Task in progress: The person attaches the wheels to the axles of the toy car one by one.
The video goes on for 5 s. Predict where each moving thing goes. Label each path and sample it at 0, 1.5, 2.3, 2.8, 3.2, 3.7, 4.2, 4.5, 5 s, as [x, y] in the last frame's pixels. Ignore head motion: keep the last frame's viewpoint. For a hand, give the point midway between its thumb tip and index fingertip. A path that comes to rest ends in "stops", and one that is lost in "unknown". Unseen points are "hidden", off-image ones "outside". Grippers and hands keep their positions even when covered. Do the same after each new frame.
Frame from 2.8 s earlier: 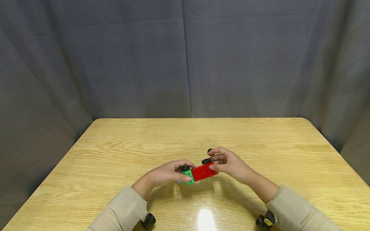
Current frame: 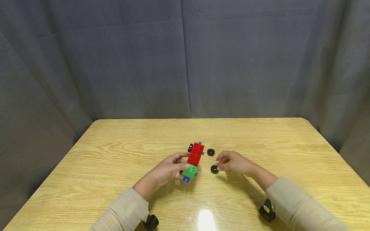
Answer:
red and green toy car: [193, 160] [188, 155] [188, 155] [185, 151] [184, 151] [186, 154] [188, 156] [189, 156] [192, 158]
black toy wheel: [214, 169] [214, 170] [215, 169] [214, 163] [213, 158] [211, 153] [210, 151] stops
left hand: [191, 157] [185, 148] [184, 148] [181, 146] [181, 146] [183, 147] [184, 148] [185, 149] [188, 150]
right hand: [216, 161] [212, 169] [213, 167] [212, 161] [210, 157] [210, 152] [209, 150] stops

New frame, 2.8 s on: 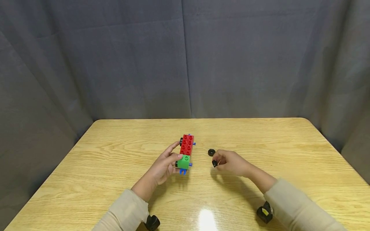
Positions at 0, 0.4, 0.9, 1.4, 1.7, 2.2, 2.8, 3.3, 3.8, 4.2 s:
red and green toy car: [186, 151] [185, 152] [187, 154] [189, 156] [190, 156] [193, 158] [194, 159] [195, 159] stops
black toy wheel: [215, 163] [213, 158] [212, 153] [211, 152] [209, 151] stops
left hand: [182, 146] [181, 146] [183, 148] [185, 148] [186, 149] [189, 151] [190, 152] [190, 152] stops
right hand: [213, 162] [211, 157] [211, 152] [210, 150] [208, 149] stops

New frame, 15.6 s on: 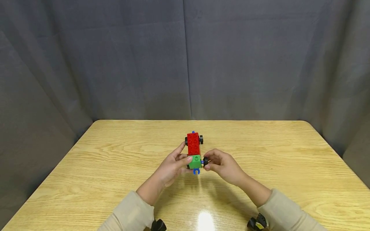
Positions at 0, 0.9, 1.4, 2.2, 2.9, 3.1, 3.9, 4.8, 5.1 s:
red and green toy car: [194, 151] [197, 153] [197, 155] [199, 154] [199, 157] [199, 157] [199, 163] [200, 166] [200, 168]
black toy wheel: [201, 139] [204, 141] [205, 143] [208, 143] [210, 147] [210, 148] [213, 160] [213, 168] [213, 171]
black toy wheel: [206, 162] [208, 165] [206, 166] [207, 166] [205, 170] [204, 171] [197, 178] [194, 180] [193, 182]
left hand: [190, 147] [192, 149] [192, 151] [194, 149] [194, 152] [194, 152] [195, 155] [196, 158] [196, 160]
right hand: [204, 159] [206, 162] [204, 164] [206, 163] [211, 164] [213, 162] [215, 158] stops

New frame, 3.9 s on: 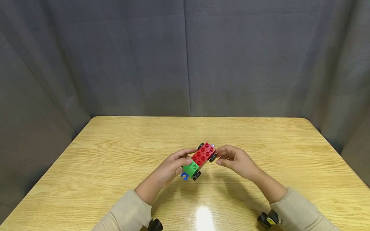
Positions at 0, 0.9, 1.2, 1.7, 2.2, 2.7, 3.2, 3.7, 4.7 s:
red and green toy car: [199, 160] [200, 163] [200, 165] [201, 167] [202, 166] [203, 161] [204, 158] [203, 157] [206, 160]
black toy wheel: [213, 157] [213, 165] [213, 168] [214, 171] [215, 172] [214, 169] [215, 167] [213, 166] [216, 167]
black toy wheel: [197, 175] [194, 177] [193, 179] [193, 181] [192, 178] [192, 171] [192, 167] [192, 165] [195, 167]
left hand: [195, 153] [196, 155] [196, 157] [198, 159] [195, 156] [189, 153] [192, 154] [192, 153] [196, 155]

